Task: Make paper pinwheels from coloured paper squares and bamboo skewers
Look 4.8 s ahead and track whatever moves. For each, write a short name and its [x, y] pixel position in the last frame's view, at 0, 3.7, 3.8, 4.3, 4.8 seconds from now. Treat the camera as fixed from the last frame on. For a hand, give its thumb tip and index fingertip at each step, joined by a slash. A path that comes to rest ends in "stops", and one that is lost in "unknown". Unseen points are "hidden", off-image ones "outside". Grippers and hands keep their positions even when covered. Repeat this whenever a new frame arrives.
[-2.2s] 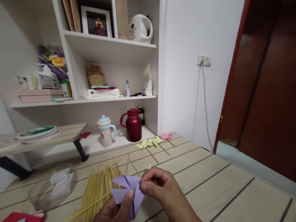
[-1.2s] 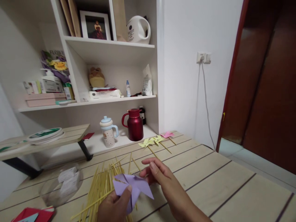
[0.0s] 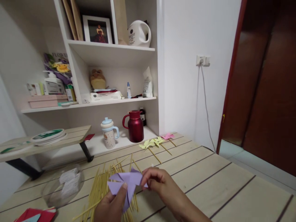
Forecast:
purple paper pinwheel on a bamboo skewer: [128, 184] [135, 183] [135, 182] [130, 183] [114, 174]
left hand: [127, 182]/[129, 190] [136, 184]/[135, 188] [138, 185]/[137, 189] [133, 186]/[131, 187] [119, 179]/[120, 176]
right hand: [146, 181]/[142, 184] [145, 171]/[143, 161] [145, 169]/[141, 163] [145, 169]/[142, 164] [144, 169]/[140, 167]

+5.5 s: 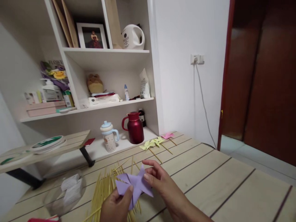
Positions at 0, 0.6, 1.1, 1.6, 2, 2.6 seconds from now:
purple paper pinwheel on a bamboo skewer: [134, 185] [133, 190] [131, 190] [130, 191] [133, 190] [136, 191]
left hand: [132, 185]/[133, 187] [136, 186]/[135, 191] [136, 187]/[137, 193] [136, 186]/[136, 191] [136, 186]/[135, 191] [140, 190]/[139, 192]
right hand: [145, 174]/[143, 164] [142, 182]/[143, 180] [142, 183]/[138, 184] [140, 188]/[135, 190] [147, 170]/[142, 171] [142, 184]/[145, 180]

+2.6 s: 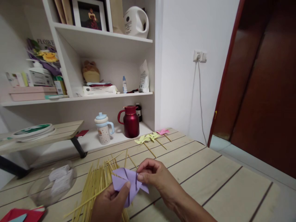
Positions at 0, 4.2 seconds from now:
right hand: [136, 177]/[139, 173] [136, 181]/[130, 181]

